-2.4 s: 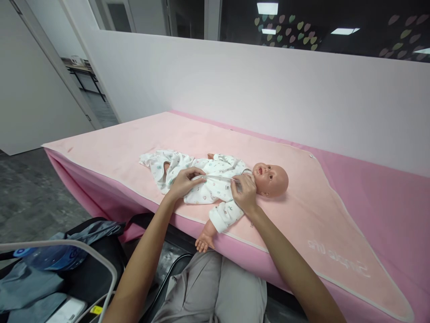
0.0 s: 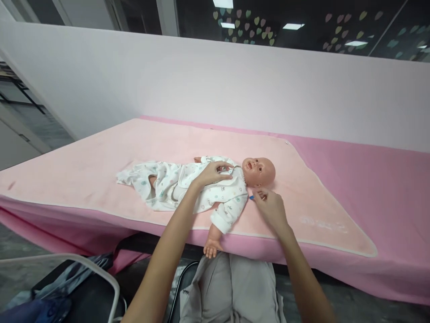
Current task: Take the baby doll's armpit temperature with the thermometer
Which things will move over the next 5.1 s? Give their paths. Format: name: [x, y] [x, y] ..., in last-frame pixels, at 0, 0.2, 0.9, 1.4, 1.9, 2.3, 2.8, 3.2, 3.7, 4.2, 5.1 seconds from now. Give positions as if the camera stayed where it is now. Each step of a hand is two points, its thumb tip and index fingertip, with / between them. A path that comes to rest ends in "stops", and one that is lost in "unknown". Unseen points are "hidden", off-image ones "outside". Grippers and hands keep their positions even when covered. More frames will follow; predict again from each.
left hand: [231, 177]/[232, 168] [225, 165]/[226, 162] [214, 155]/[216, 157] [213, 153]/[217, 155] [215, 153]/[218, 154] [215, 153]/[218, 153] [215, 154]/[218, 153] [216, 155]/[218, 153] [224, 161]/[224, 157] [214, 154]/[212, 148] [222, 159]/[214, 166]
right hand: [255, 193]/[252, 198] [254, 191]/[254, 200] [220, 162]/[222, 166] [222, 161]/[223, 163] [222, 161]/[225, 161] [221, 162]/[224, 167] [223, 161]/[224, 162] [221, 162]/[220, 166] [225, 164]/[224, 159] [238, 182]/[233, 181] [268, 158]/[255, 162]

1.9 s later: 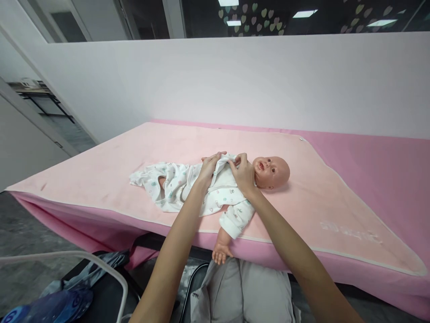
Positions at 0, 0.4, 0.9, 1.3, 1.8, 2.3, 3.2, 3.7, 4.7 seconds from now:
left hand: [223, 153]/[227, 153] [223, 153]/[227, 153] [224, 154]/[227, 152] [224, 154]/[227, 152] [232, 160]/[233, 157] [223, 154]/[220, 148] [231, 159]/[223, 167] stops
right hand: [230, 161]/[234, 161] [229, 162]/[233, 167] [231, 161]/[233, 162] [230, 162]/[229, 166] [234, 164]/[232, 158] [248, 183]/[243, 182] [281, 156]/[267, 161] stops

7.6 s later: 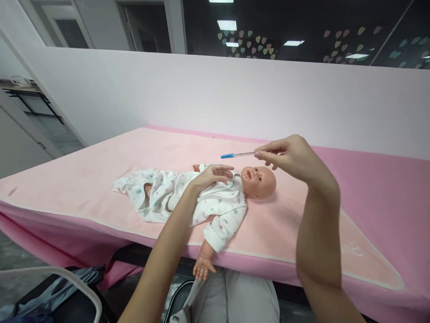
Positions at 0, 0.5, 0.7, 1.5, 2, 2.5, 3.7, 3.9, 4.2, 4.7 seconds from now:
glass thermometer with blue end: [239, 154] [257, 215] [251, 208] hidden hidden hidden [249, 204] stops
left hand: [227, 180]/[232, 169] [233, 187]/[236, 181] [233, 185]/[236, 179] [232, 179]/[234, 175] [232, 189]/[237, 180] [229, 185]/[235, 181] [210, 193]/[215, 186] [210, 195]/[216, 187] [209, 193]/[212, 189] [208, 192]/[212, 189]
right hand: [257, 156]/[257, 161] [266, 223]/[269, 233] [250, 208]/[257, 215] [234, 185]/[231, 182] [234, 185]/[230, 183] [236, 185]/[230, 181] [217, 192]/[210, 188] stops

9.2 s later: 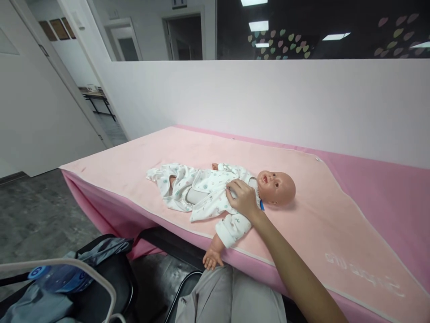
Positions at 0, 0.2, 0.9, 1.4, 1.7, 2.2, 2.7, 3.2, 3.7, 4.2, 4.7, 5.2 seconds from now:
right hand: [229, 189]/[227, 189] [228, 191]/[223, 188] [214, 199]/[211, 194] [220, 193]/[217, 191] [223, 194]/[218, 189] [220, 193]/[218, 191] [221, 193]/[215, 189] [218, 195]/[213, 192] [220, 195]/[213, 189] [220, 194]/[213, 189] [221, 194]/[214, 192] [220, 194]/[215, 193]

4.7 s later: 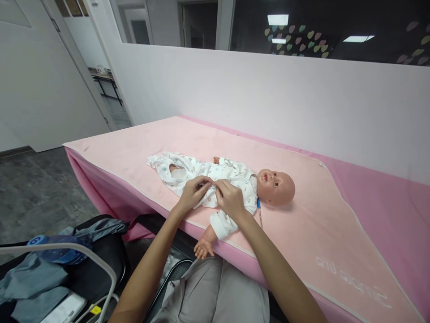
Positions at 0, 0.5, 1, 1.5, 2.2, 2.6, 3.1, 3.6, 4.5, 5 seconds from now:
glass thermometer with blue end: [260, 212] [260, 212] [260, 212] [260, 212] [260, 212] [260, 212] [260, 212] [260, 212] [258, 210] [261, 187]
left hand: [211, 184]/[213, 184] [213, 188]/[217, 184] [211, 186]/[216, 185] [211, 186]/[214, 187] [199, 178]/[198, 177] [203, 179]/[201, 184] [215, 171]/[213, 171] [228, 164]/[225, 166] [236, 164]/[237, 167] [236, 164]/[237, 167]
right hand: [218, 188]/[212, 184] [218, 187]/[213, 185] [219, 185]/[215, 185] [218, 184]/[216, 185] [221, 185]/[216, 181] [221, 186]/[216, 181] [224, 180]/[220, 176] [266, 218]/[266, 216] [259, 205]/[256, 220] [284, 164]/[279, 194]

